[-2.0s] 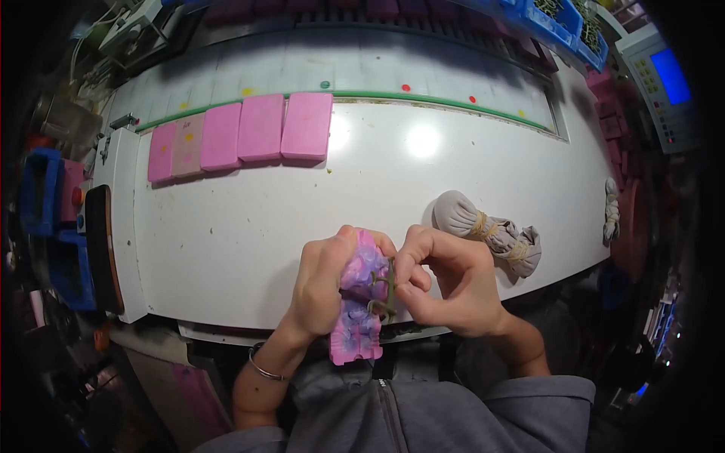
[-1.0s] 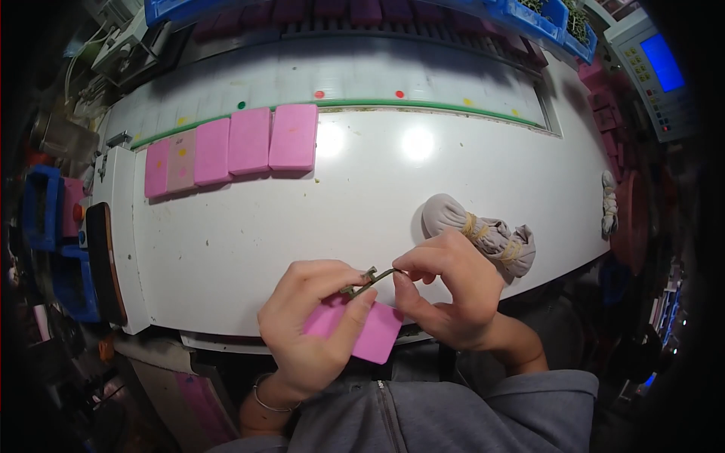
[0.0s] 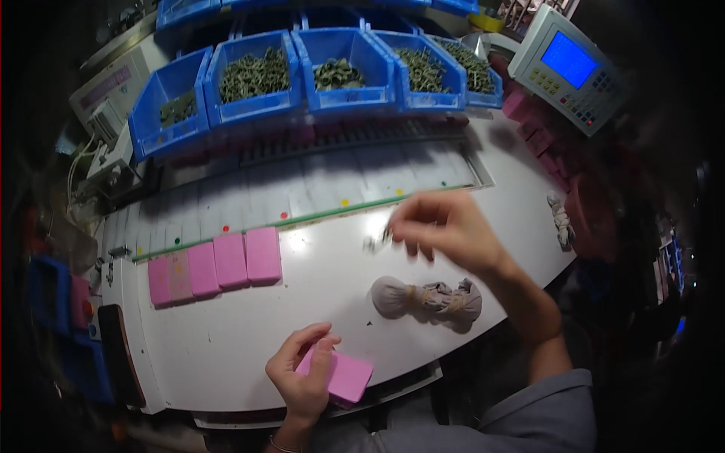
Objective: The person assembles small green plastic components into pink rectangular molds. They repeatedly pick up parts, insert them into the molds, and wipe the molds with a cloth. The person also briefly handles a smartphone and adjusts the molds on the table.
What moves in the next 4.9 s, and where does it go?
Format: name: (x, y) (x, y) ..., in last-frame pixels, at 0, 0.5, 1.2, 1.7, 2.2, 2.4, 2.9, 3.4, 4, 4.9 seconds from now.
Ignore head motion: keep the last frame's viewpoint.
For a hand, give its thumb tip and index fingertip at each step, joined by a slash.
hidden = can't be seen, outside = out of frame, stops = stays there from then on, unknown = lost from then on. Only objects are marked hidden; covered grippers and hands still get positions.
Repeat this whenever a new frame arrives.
pink rubber mold: (339, 374) (330, 365) (354, 368) (330, 350) (341, 351) (346, 348) (345, 344) (331, 322) (328, 349) (282, 341)
tied gray cloth pouch: (427, 300) (427, 300) (427, 300) (392, 303) (386, 319) (385, 319) (388, 320) (385, 345) (416, 301) (416, 301)
left hand: (324, 339)/(326, 327) (275, 309)/(327, 306) (343, 334)/(357, 307) (294, 312)/(324, 302) (305, 309)/(336, 297) (307, 307)/(337, 292) (304, 301)/(332, 287) (306, 299)/(316, 278) (286, 349)/(325, 305) (293, 335)/(285, 316)
right hand: (398, 231)/(391, 224) (346, 368)/(331, 347) (367, 292)/(346, 304) (409, 322)/(375, 277) (396, 337)/(354, 302) (391, 339)/(352, 309) (379, 339)/(352, 319) (395, 364)/(348, 338) (352, 359)/(336, 322) (595, 106)/(599, 106)

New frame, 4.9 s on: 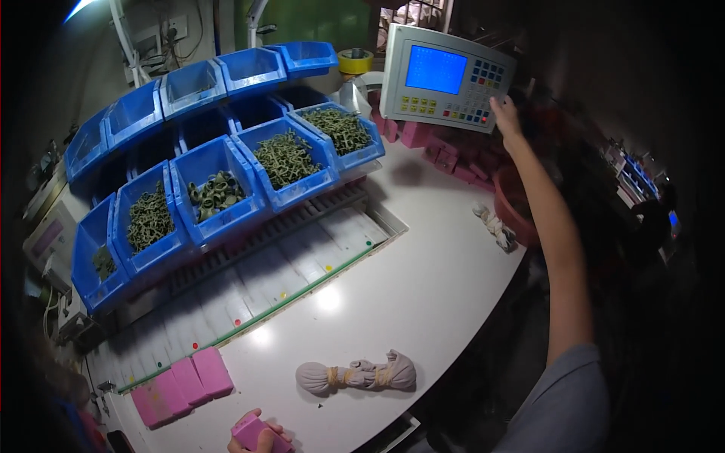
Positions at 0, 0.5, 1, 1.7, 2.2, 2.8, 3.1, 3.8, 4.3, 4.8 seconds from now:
pink rubber mold: (258, 434) (118, 382) hidden hidden hidden hidden hidden hidden hidden hidden
pink rubber mold: (212, 371) (212, 371) (212, 371) (285, 432) (288, 431) (289, 428) (287, 435) outside outside outside
small green molded part: hidden hidden hidden hidden hidden hidden (276, 437) (274, 447) outside (280, 449)
left hand: (265, 428)/(255, 413) (112, 382)/(119, 377) (121, 334)/(113, 338) (299, 443)/(260, 414) (291, 432)/(262, 413) (277, 428)/(258, 414) (277, 446)/(267, 410) (230, 452)/(262, 398) outside/(285, 413) (239, 441)/(284, 424)

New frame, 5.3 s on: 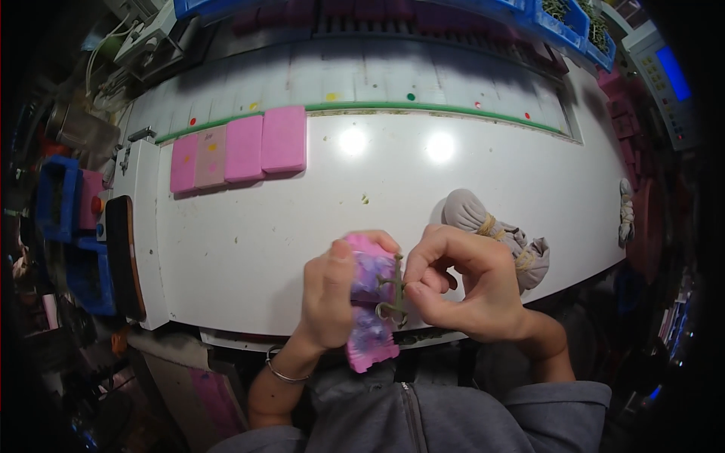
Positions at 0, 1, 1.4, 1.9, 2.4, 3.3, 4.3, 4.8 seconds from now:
pink rubber mold: (369, 302) (376, 325) (382, 322) (379, 319) (384, 305) (410, 318) (396, 274) (392, 268)
tied gray cloth pouch: (496, 234) (496, 234) (496, 234) (496, 234) (496, 234) (496, 234) (453, 246) (452, 249)
small green molded part: (393, 294) (392, 278) (398, 276) (395, 271) (521, 96) hidden hidden hidden
left hand: (337, 242)/(391, 251) (388, 291)/(381, 272) (392, 289)/(387, 272) (389, 286)/(385, 270) (382, 247)/(389, 242) (403, 264)/(428, 244) (366, 207)/(408, 207) (351, 195)/(389, 190)
right hand: (409, 294)/(415, 282) (423, 274)/(427, 260) (420, 264)/(418, 272) (432, 266)/(428, 241) (547, 93)/(538, 87) (451, 225)/(426, 207) (452, 270)/(433, 213) (436, 273)/(416, 233)

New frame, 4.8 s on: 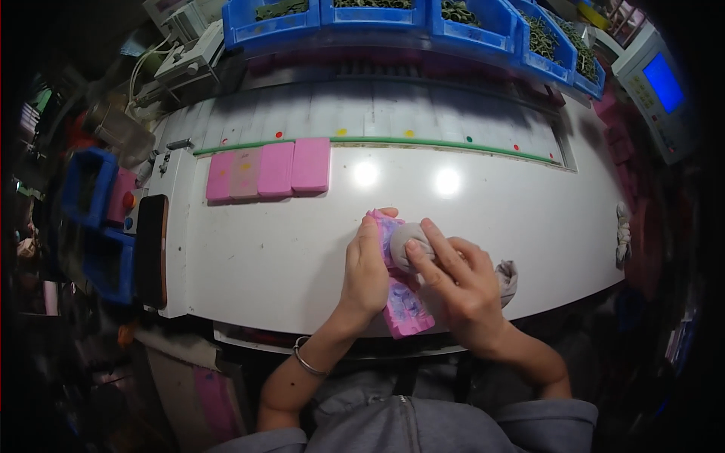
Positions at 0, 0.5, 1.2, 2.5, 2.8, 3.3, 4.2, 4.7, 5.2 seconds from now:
pink rubber mold: (397, 276) (387, 253) (390, 266) hidden hidden hidden hidden hidden hidden
pink rubber mold: (310, 165) (310, 165) (310, 165) (335, 174) (384, 262) (372, 283) (348, 287) (378, 320) (380, 321)
tied gray cloth pouch: (449, 263) (445, 276) (473, 258) stops
small green molded part: hidden hidden hidden hidden hidden hidden (328, 261) (376, 292) (377, 304)
left hand: (364, 212)/(396, 211) (365, 213)/(384, 199) (355, 249)/(383, 211) (358, 195)/(344, 159) (377, 285)/(373, 219) (372, 287)/(358, 243) (261, 254)/(358, 233) (334, 271)/(384, 224) (352, 261)/(403, 270)
right hand: (434, 282)/(416, 243) (441, 299)/(416, 255) (398, 288)/(401, 232) (377, 236)/(370, 222) (378, 288)/(398, 280) (381, 298)/(382, 295) (373, 346)/(371, 356) (386, 258)/(382, 262) (408, 240)/(385, 241)

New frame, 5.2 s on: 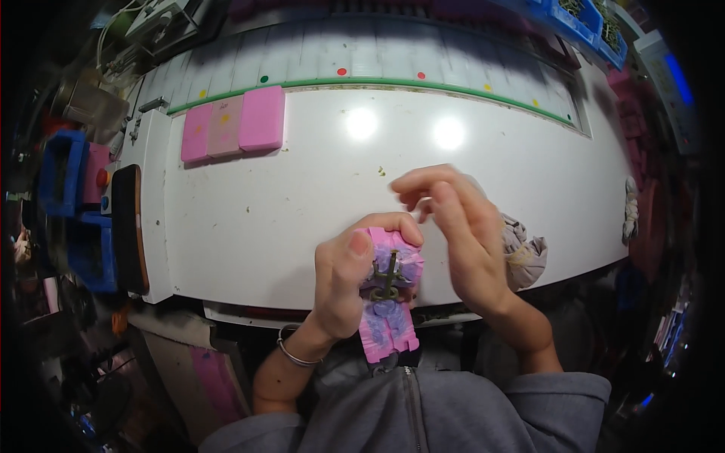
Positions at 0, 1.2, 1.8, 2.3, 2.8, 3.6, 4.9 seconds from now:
pink rubber mold: (389, 297) (384, 299) (398, 302) (419, 297) (416, 287) (387, 260) (424, 288)
small green molded part: (387, 281) (398, 246) (405, 258) (431, 254) (425, 242) hidden hidden
left hand: (356, 229)/(416, 237) (393, 262)/(386, 243) (398, 266)/(398, 251) (426, 264)/(428, 250) (418, 255)/(420, 239) (346, 187)/(382, 195) (405, 223)/(432, 216)
right hand: (424, 200)/(394, 202) (429, 240)/(430, 224) (427, 240)/(428, 255) (453, 240)/(464, 253) (468, 236)/(470, 217) (520, 69)/(512, 66) (485, 206)/(481, 161)

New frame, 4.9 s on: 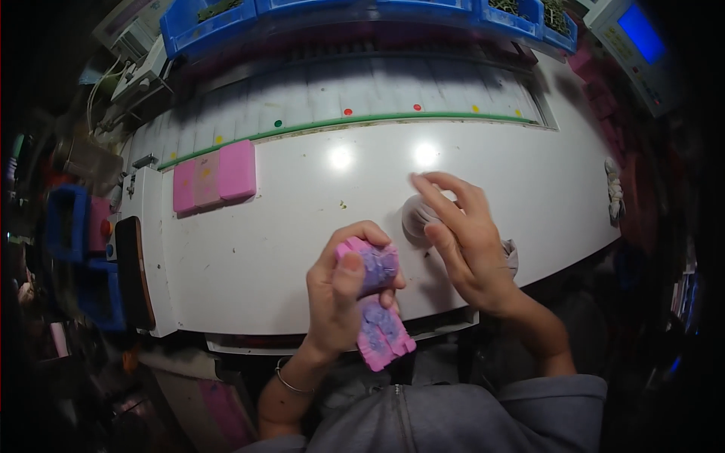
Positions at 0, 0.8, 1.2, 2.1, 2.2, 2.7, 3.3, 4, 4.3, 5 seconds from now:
pink rubber mold: (375, 301) (350, 280) (343, 272) (326, 274) (324, 271) (331, 259) (347, 261) (225, 217) (134, 123) (194, 85)
tied gray cloth pouch: (455, 237) (420, 241) (426, 238) (424, 259) (421, 286) (428, 292) (463, 252) stops
left hand: (351, 248)/(384, 238) (342, 220)/(374, 216) (323, 210)/(361, 204) (323, 212)/(331, 191) (327, 212)/(320, 188) (378, 250)/(358, 210) (327, 281)/(375, 225) (259, 196)/(307, 181) (168, 127)/(165, 128) (348, 92)/(342, 69)
right hand: (438, 221)/(425, 181) (421, 275)/(393, 228) (417, 269)/(390, 233) (415, 280)/(391, 252) (415, 301)/(383, 276) (429, 311)/(384, 290) (374, 281)/(374, 244) (333, 241)/(336, 182) (369, 254)/(356, 230) (562, 114)/(567, 113)

